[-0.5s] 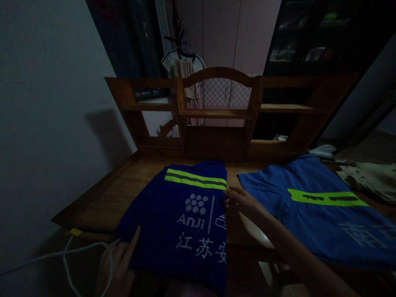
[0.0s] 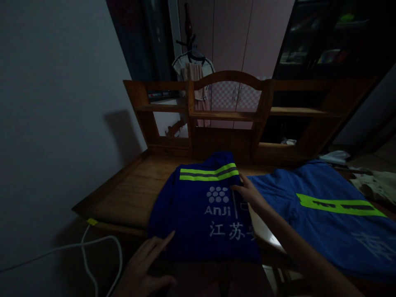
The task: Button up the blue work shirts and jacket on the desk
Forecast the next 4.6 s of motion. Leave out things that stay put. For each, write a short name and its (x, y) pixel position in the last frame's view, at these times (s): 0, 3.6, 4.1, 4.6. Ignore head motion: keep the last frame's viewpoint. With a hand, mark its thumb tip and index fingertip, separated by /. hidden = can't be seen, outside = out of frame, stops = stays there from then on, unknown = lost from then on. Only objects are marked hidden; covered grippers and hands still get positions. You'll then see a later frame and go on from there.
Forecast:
dark blue work jacket with reflective stripes: (204, 210) (352, 215) (339, 219) (333, 218)
left hand: (165, 262)/(168, 233) (343, 251)/(344, 253) outside (319, 208)/(312, 192)

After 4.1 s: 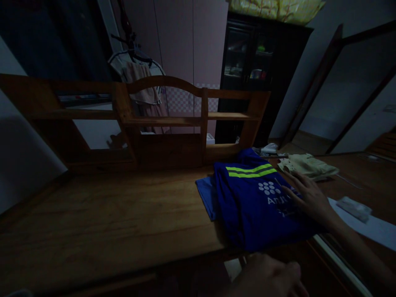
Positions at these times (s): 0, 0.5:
left hand: (289, 256)/(303, 286) (246, 196)/(243, 183)
right hand: (285, 190)/(286, 174) (265, 184)/(262, 171)

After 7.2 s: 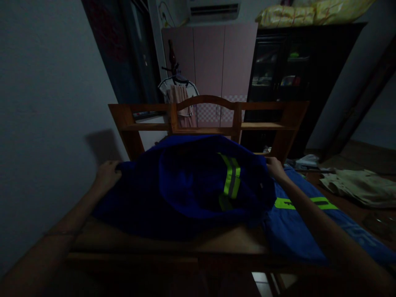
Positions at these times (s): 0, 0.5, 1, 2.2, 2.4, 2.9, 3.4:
dark blue work jacket with reflective stripes: (189, 186) (190, 200) (188, 200) (191, 206) stops
right hand: (261, 161)/(257, 162) (212, 226)/(207, 201) (250, 230)/(235, 218) (227, 189)/(224, 181) (227, 193)/(222, 183) (233, 193)/(232, 184) (232, 195)/(230, 189)

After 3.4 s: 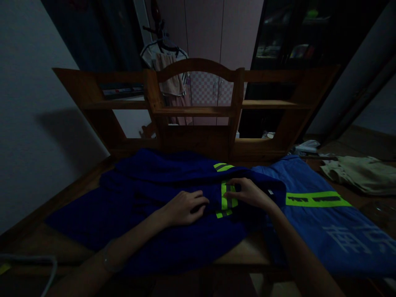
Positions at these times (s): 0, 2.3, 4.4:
left hand: (205, 208)/(211, 203) (217, 204)/(218, 204) (211, 203)/(218, 201)
right hand: (227, 193)/(226, 184) (243, 223)/(240, 223) (245, 220)/(242, 220)

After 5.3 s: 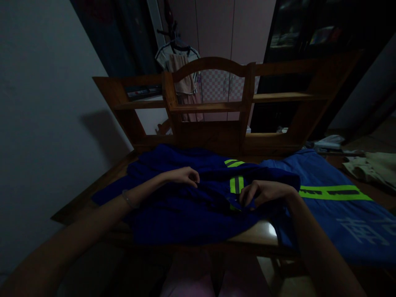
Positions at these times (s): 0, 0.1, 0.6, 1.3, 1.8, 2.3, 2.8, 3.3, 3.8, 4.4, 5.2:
dark blue work jacket with reflective stripes: (198, 195) (198, 195) (199, 195) (198, 194) (199, 195) (198, 195) (198, 195) (199, 196) (191, 195) stops
left hand: (198, 188)/(199, 184) (197, 190)/(198, 185) (194, 191)/(195, 186) (197, 191)/(198, 187) (197, 190)/(202, 189) (198, 191)/(200, 186) (198, 192)/(200, 189) (196, 178)/(197, 179) (165, 185)/(168, 181) (165, 189)/(167, 184) (168, 184)/(169, 181)
right hand: (256, 211)/(246, 209) (255, 211)/(246, 209) (255, 211)/(246, 209) (254, 210)/(244, 208) (252, 210)/(245, 208) (253, 210)/(245, 208) (254, 210)/(245, 208) (253, 207)/(245, 204) (252, 211)/(244, 209) (247, 208)/(242, 208) (246, 206)/(240, 206)

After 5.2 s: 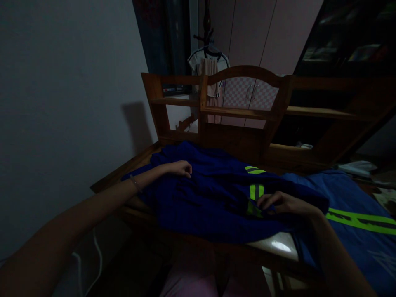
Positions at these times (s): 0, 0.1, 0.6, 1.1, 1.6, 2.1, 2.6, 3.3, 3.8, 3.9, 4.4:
right hand: (271, 213)/(264, 212) (271, 213)/(264, 212) (271, 213)/(263, 212) (271, 212)/(262, 211) (272, 213)/(263, 211) (272, 213)/(264, 211) (273, 207)/(256, 187) (189, 176)/(191, 175) (191, 177)/(191, 175) stops

